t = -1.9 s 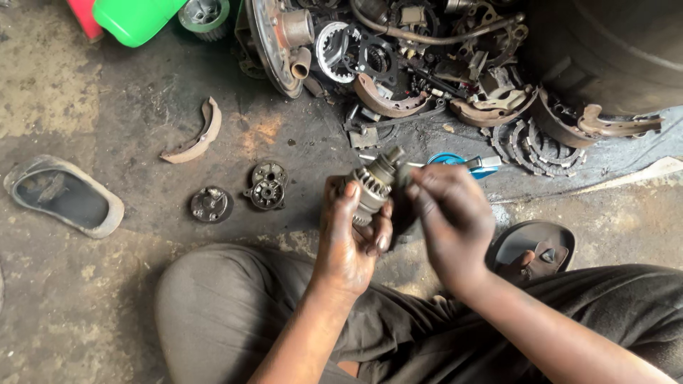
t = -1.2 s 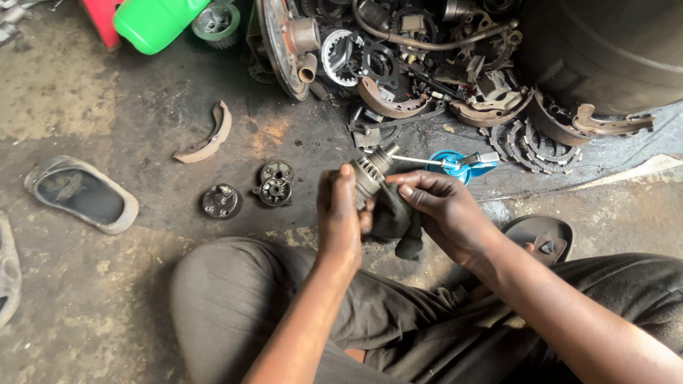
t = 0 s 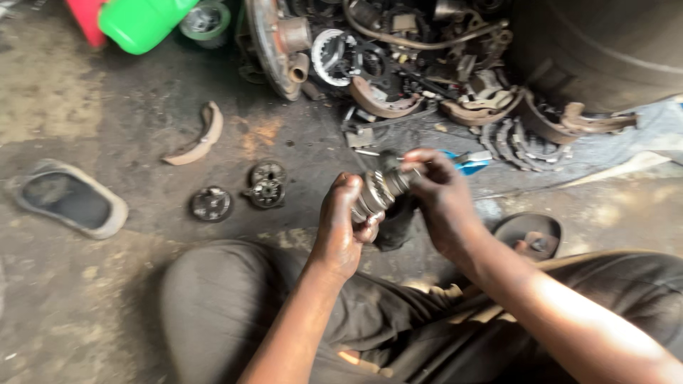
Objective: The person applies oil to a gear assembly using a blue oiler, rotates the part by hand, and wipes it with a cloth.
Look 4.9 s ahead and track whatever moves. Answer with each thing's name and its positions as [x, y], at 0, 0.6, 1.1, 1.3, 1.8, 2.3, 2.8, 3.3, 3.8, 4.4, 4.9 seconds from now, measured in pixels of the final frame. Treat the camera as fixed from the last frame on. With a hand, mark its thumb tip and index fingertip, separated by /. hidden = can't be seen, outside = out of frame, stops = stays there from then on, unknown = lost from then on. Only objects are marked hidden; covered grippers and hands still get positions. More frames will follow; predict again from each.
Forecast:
metal starter gear assembly: [381, 189] [381, 177] [390, 191] [391, 210] [401, 217] [369, 186] [388, 206] [378, 207] [322, 167] [329, 182] [296, 158]
dark cloth rag: [395, 222] [397, 232] [413, 232] [416, 213] [437, 262] [406, 227] [416, 235] [410, 235] [398, 255] stops
blue oil can with long spout: [457, 163] [457, 163] [457, 163] [457, 163] [457, 163] [457, 163] [457, 163] [457, 163] [457, 163] [427, 183] [420, 202]
left hand: [345, 175]/[366, 188] [375, 180]/[365, 175] [409, 198]/[377, 181] [417, 220]/[388, 200] [405, 219]/[382, 192] [376, 191]/[346, 172] [410, 220]/[375, 182] [403, 218]/[363, 184] [313, 177]/[308, 171] [294, 168]/[338, 194] [273, 154]/[300, 157]
right hand: [407, 177]/[411, 163] [401, 190]/[405, 187] [415, 194]/[425, 193] [412, 198]/[419, 186] [397, 209]/[387, 190] [423, 175]/[433, 164] [402, 184]/[422, 177] [401, 197]/[419, 191] [470, 176]/[440, 180] [488, 142]/[475, 157] [472, 133]/[476, 152]

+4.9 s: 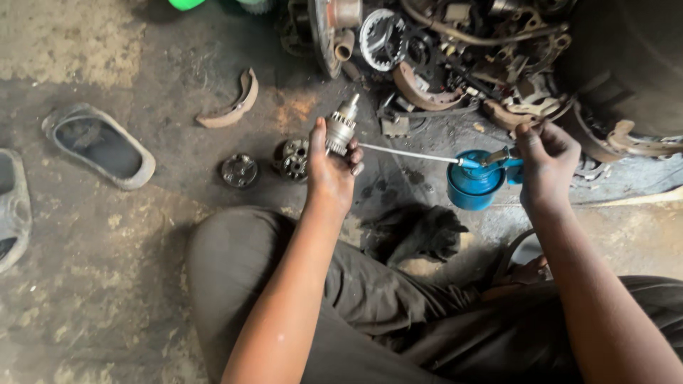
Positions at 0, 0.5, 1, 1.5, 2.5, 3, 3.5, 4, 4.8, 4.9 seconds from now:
metal starter gear assembly: [340, 129] [360, 131] [364, 132] [362, 132] [325, 127] [325, 130] [334, 130] [340, 133] [328, 132] [328, 131]
blue oil can with long spout: [474, 181] [459, 178] [449, 179] [447, 182] [434, 187] [429, 193] [428, 191] [430, 188] [452, 184] [452, 183]
left hand: [319, 121]/[343, 129] [337, 125]/[358, 134] [343, 124]/[364, 134] [341, 125]/[361, 136] [300, 122]/[329, 135] [302, 125]/[331, 136] [311, 126]/[340, 133] [318, 126]/[343, 134] [304, 131]/[333, 143] [304, 129]/[335, 141]
right hand: [522, 126]/[523, 147] [518, 122]/[516, 139] [510, 125]/[513, 142] [513, 129]/[514, 142] [497, 141]/[496, 158] [490, 138]/[496, 153] [490, 136]/[499, 149] [494, 138]/[503, 151] [520, 142]/[519, 147] [517, 146]/[514, 146]

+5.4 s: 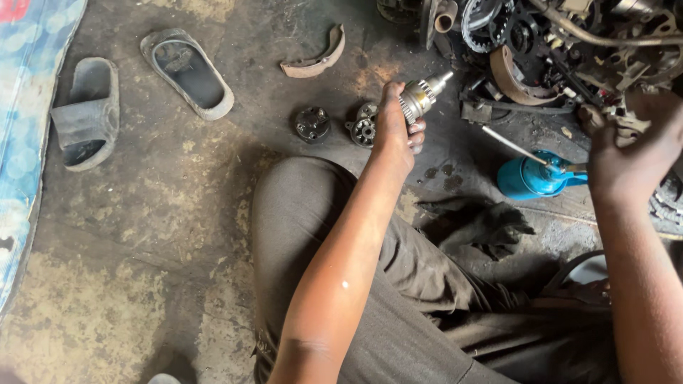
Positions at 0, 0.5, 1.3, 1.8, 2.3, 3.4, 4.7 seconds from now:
metal starter gear assembly: [420, 97] [440, 108] [448, 119] [485, 129] [484, 117] [485, 125] [475, 123]
left hand: [397, 83]/[415, 95] [422, 85]/[436, 102] [438, 90]/[445, 113] [482, 115]/[467, 114] [480, 105]/[460, 99] [479, 153]/[498, 105] [458, 123]/[464, 110]
right hand: [613, 145]/[632, 121] [440, 127]/[464, 70] [448, 149]/[446, 105] [501, 109]/[495, 102] [481, 141]/[481, 104] [507, 140]/[494, 107] [641, 55]/[634, 44]

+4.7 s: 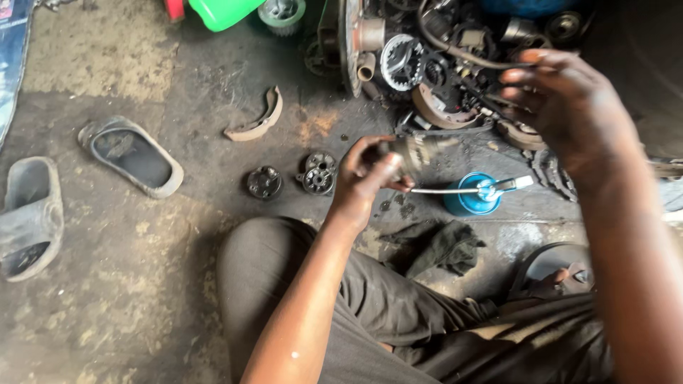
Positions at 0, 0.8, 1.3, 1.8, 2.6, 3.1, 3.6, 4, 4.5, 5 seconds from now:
metal starter gear assembly: [409, 154] [362, 130] [359, 129] [373, 134] [371, 132] [371, 131] [375, 133] [376, 132] [383, 135] [385, 135]
blue oil can with long spout: [474, 195] [477, 189] [489, 201] [486, 196] stops
left hand: [393, 156]/[397, 142] [338, 133]/[375, 149] [335, 129]/[362, 143] [346, 130]/[372, 142] [344, 129]/[371, 145] [345, 128]/[372, 143] [349, 130]/[372, 142] [351, 130]/[369, 136] [357, 129]/[370, 140] [360, 129]/[370, 139]
right hand: [531, 76]/[524, 67] [521, 157]/[513, 175] [525, 153]/[525, 178] [531, 152]/[529, 178] [525, 156]/[519, 173] [525, 155]/[519, 172] [526, 155]/[518, 174] [527, 154]/[520, 177] stops

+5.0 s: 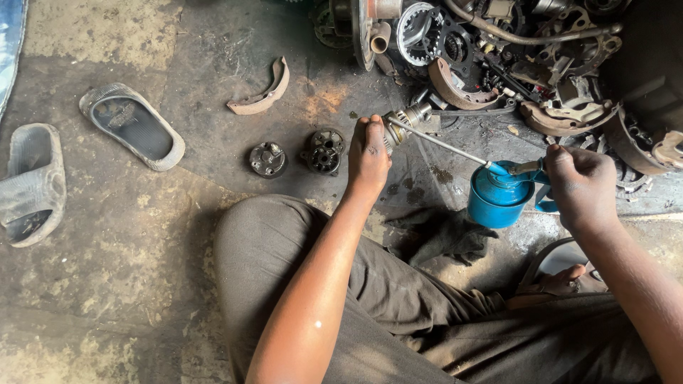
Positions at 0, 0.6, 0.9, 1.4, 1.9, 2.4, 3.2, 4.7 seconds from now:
metal starter gear assembly: [399, 125] [384, 116] [379, 114] [376, 114] [372, 116] stops
left hand: [374, 118]/[384, 129] [356, 113]/[377, 124] [351, 114]/[376, 127] [348, 112]/[376, 132] [345, 117]/[376, 129] stops

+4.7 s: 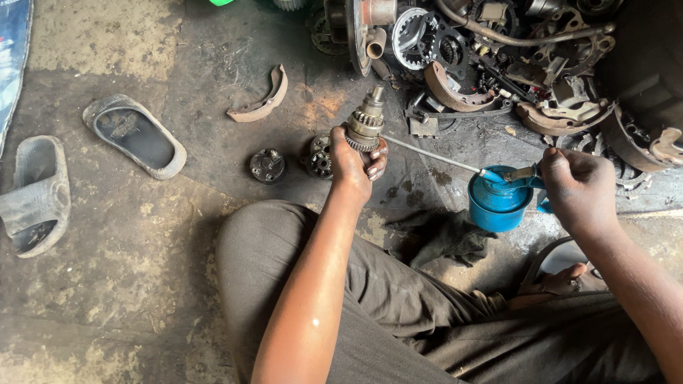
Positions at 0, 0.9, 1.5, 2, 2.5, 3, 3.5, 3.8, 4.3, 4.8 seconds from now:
metal starter gear assembly: [366, 124] [382, 120] [379, 116] [381, 115] [387, 122] [392, 125] [393, 128] [392, 126] [387, 126] [379, 115]
left hand: [339, 124]/[376, 141] [385, 128]/[367, 115] [383, 130]/[361, 116] [386, 131]/[363, 116] [396, 139]/[371, 116] [399, 145]/[377, 118] [398, 148]/[379, 119] [397, 146]/[377, 120] [395, 144]/[373, 118] [389, 132]/[361, 112]

